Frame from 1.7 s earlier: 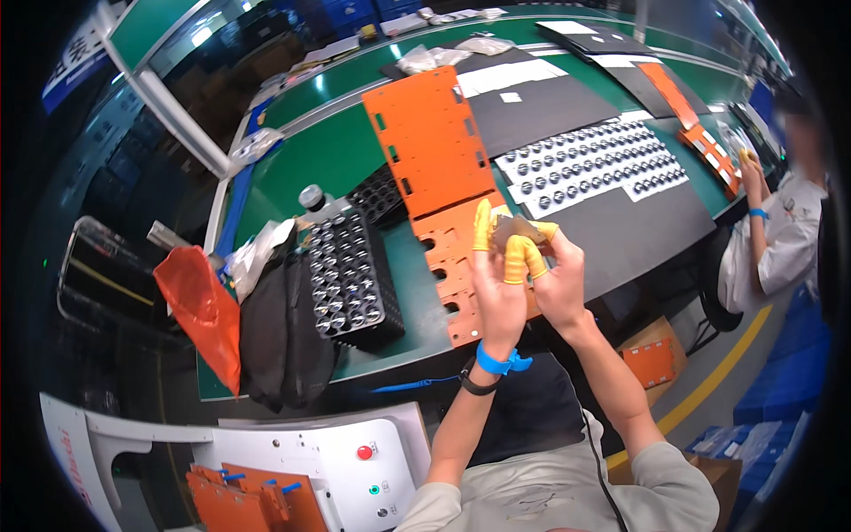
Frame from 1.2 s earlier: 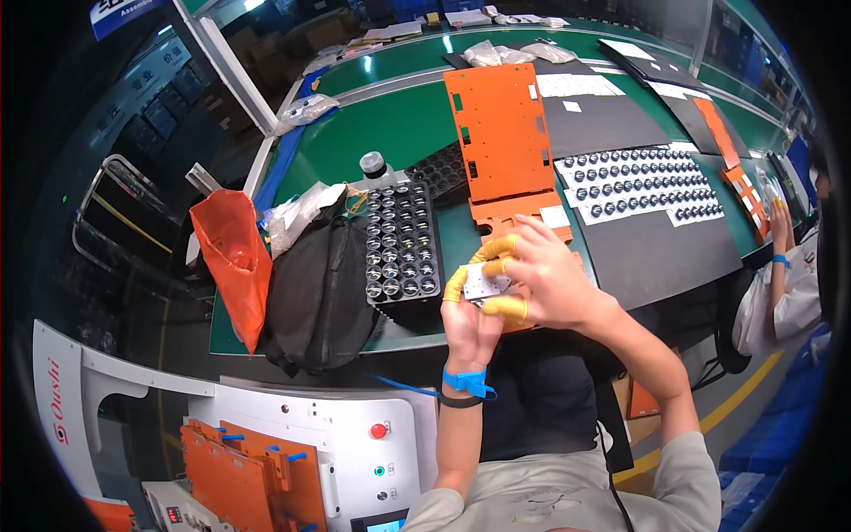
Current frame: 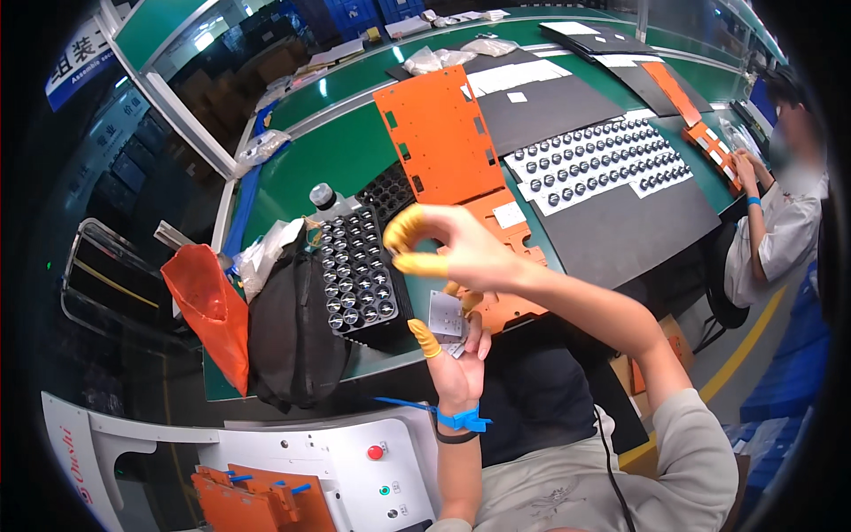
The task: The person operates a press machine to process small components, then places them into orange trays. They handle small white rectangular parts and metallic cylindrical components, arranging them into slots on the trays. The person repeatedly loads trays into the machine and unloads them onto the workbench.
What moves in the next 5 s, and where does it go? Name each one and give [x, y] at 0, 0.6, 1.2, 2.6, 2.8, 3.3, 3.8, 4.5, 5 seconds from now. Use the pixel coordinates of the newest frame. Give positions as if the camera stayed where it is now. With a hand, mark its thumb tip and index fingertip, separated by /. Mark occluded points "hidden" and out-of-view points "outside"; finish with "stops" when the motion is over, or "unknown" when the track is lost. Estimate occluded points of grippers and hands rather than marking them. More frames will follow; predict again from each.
stack of white rectangular plates: [448, 321] [453, 361] [458, 377] [485, 311] [484, 311] [473, 324] [475, 297] [466, 261] [461, 263]
white rectangular plate: hidden [471, 342] [480, 355] [526, 246] [523, 245] [529, 240] stops
small dark cylindrical component: [398, 251] [482, 332] [488, 350] hidden hidden hidden hidden hidden hidden
orange hinged tray: [713, 154] [713, 154] [713, 154] [713, 154] [713, 154] [713, 154] [713, 154] [713, 154] [671, 255]
left hand: [406, 324]/[454, 289] [476, 358]/[453, 319] [500, 370]/[462, 340] [482, 288]/[495, 267] [482, 292]/[493, 275] [472, 324]/[483, 297] [489, 298]/[468, 271] [476, 266]/[471, 242] [479, 266]/[468, 245]
right hand: [399, 266]/[395, 246] [495, 337]/[486, 318] [500, 359]/[489, 338] [535, 243]/[551, 254] [538, 242]/[558, 244] [426, 277]/[430, 258] [467, 395]/[461, 370] [675, 320]/[663, 309] [670, 277]/[655, 273]

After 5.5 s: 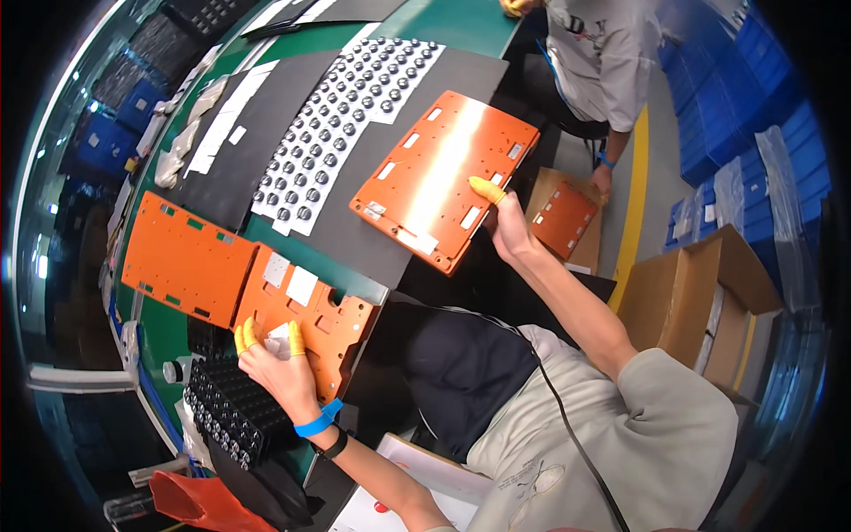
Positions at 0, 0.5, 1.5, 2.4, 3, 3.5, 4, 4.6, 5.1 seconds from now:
orange hinged tray: [445, 180] [421, 228] [327, 499] [435, 449] outside outside outside hidden outside
left hand: [292, 328]/[249, 322] [372, 412]/[327, 340] [383, 496]/[354, 463] [382, 507]/[380, 477] outside outside outside outside outside
right hand: [475, 181]/[464, 175] [492, 258]/[471, 229] [487, 314]/[449, 327] [447, 411]/[400, 414] [438, 520]/[400, 530] outside outside outside outside

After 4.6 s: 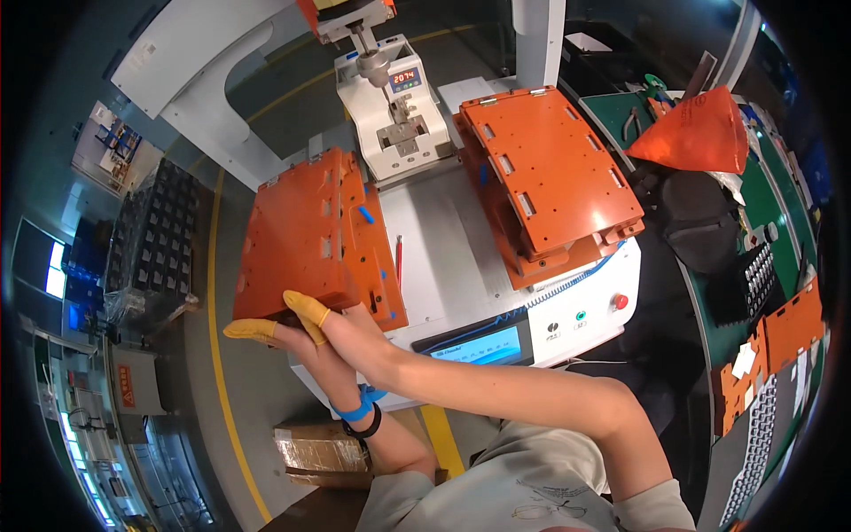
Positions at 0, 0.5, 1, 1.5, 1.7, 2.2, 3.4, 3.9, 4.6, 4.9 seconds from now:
orange hinged tray: [299, 239] [306, 249] [325, 236] stops
orange hinged tray: [551, 166] [551, 166] [553, 167] [533, 169] [522, 162] [552, 212] [774, 390] outside [573, 527] [557, 518]
left hand: [299, 301]/[239, 309] [317, 309]/[253, 325] [390, 363]/[354, 366] [406, 373]/[370, 372] [417, 373]/[378, 368] [482, 333]/[541, 259] [645, 470]/[669, 447] [628, 471]/[653, 462] [633, 428]/[665, 406] [633, 429]/[663, 390]
right hand: [297, 303]/[287, 298] [501, 385]/[486, 362] [587, 275]/[589, 254] [569, 224]/[559, 184] [567, 217]/[559, 182] [555, 272]/[555, 270] [742, 465]/[758, 434] outside [564, 531]/[562, 531] [547, 530]/[544, 525]

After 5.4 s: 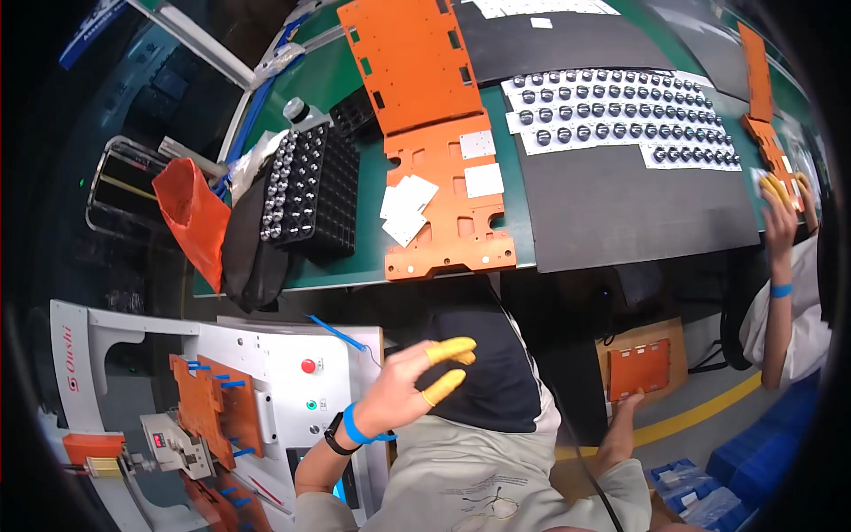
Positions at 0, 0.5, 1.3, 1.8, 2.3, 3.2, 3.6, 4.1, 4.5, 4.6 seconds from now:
stack of white rectangular plates: [407, 207] [422, 197] [411, 187] [403, 191] [379, 194] [377, 197] [354, 263] [361, 266] [370, 276] [363, 291]
left hand: [462, 378]/[470, 341] [435, 199]/[404, 170] [423, 185]/[398, 172] [417, 188]/[397, 171] [385, 191]/[387, 184] [384, 205]/[367, 175] [343, 231]/[389, 204] [351, 247]/[384, 225] [351, 257]/[392, 234] [350, 276]/[387, 257]
right hand: [640, 383]/[634, 380] [630, 392]/[646, 390] [600, 354]/[608, 341] [573, 354]/[575, 342] [566, 353]/[563, 342] [566, 328]/[563, 313] [367, 325]/[349, 272] [378, 315]/[358, 300] [385, 295]/[369, 265] [359, 315]/[349, 274]

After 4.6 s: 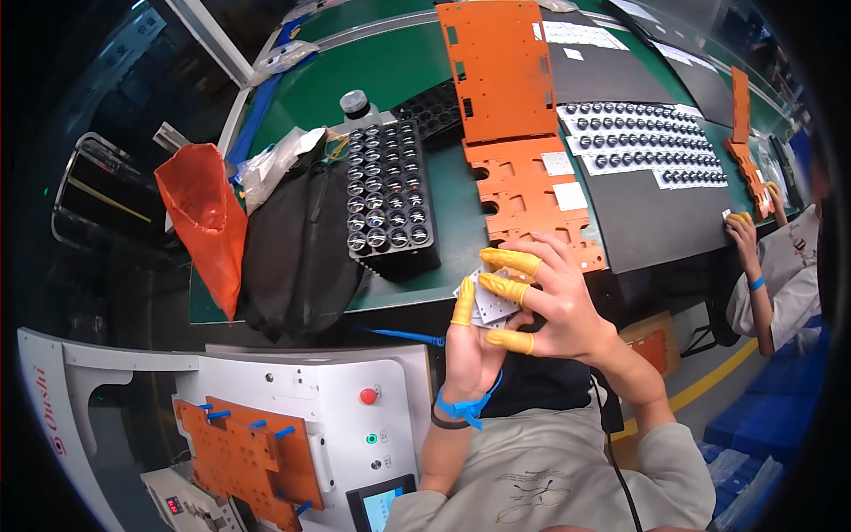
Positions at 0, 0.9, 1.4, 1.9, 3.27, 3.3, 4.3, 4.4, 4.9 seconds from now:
stack of white rectangular plates: [489, 298] [458, 347] [546, 309] [552, 290] [563, 285] [563, 285] [491, 303] stops
white rectangular plate: hidden hidden hidden [564, 288] [576, 278] [576, 278] [575, 234] [573, 238] [582, 233]
small dark cylindrical component: hidden hidden [590, 252] [585, 288] [588, 280] [588, 280] hidden hidden hidden
left hand: [462, 284]/[497, 263] [432, 333]/[460, 318] [523, 284]/[563, 285] [552, 282]/[562, 263] [561, 273]/[577, 254] [561, 272]/[576, 254] [480, 291]/[483, 255] [476, 292]/[479, 258] [485, 313]/[488, 276]
right hand: [494, 322]/[493, 279] [391, 243]/[399, 226] [588, 269]/[607, 241] [590, 304]/[595, 273] [591, 305]/[602, 276] [591, 307]/[602, 276] [585, 227]/[596, 248] [581, 229]/[595, 253] [571, 201]/[593, 206]

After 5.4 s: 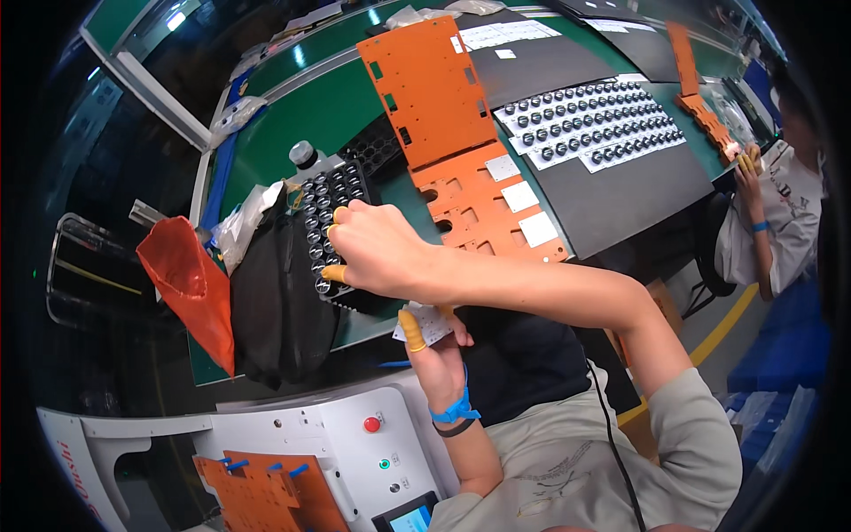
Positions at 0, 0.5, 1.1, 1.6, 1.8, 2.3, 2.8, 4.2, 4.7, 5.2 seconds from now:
stack of white rectangular plates: [424, 323] [430, 323] [456, 317] [472, 309] [474, 309] [475, 308] [456, 309] [496, 285] [497, 287] [421, 187]
small dark cylindrical component: hidden [349, 259] [481, 303] [492, 300] [497, 301] [502, 296] [490, 300] [536, 268] hidden hidden
left hand: [396, 317]/[433, 298] [407, 311]/[437, 294] [423, 306]/[468, 283] [463, 293]/[487, 274] [468, 294]/[489, 276] [470, 296]/[485, 277] [444, 305]/[460, 280] [535, 275]/[513, 255] [521, 271]/[508, 260] [411, 191]/[406, 196]
right hand: [338, 270]/[353, 249] [359, 263]/[370, 244] [495, 312]/[477, 291] [500, 308]/[504, 289] [504, 310]/[503, 286] [506, 308]/[499, 281] [504, 325]/[510, 302] [546, 280]/[545, 255] [550, 281]/[543, 244] [552, 285]/[550, 243]

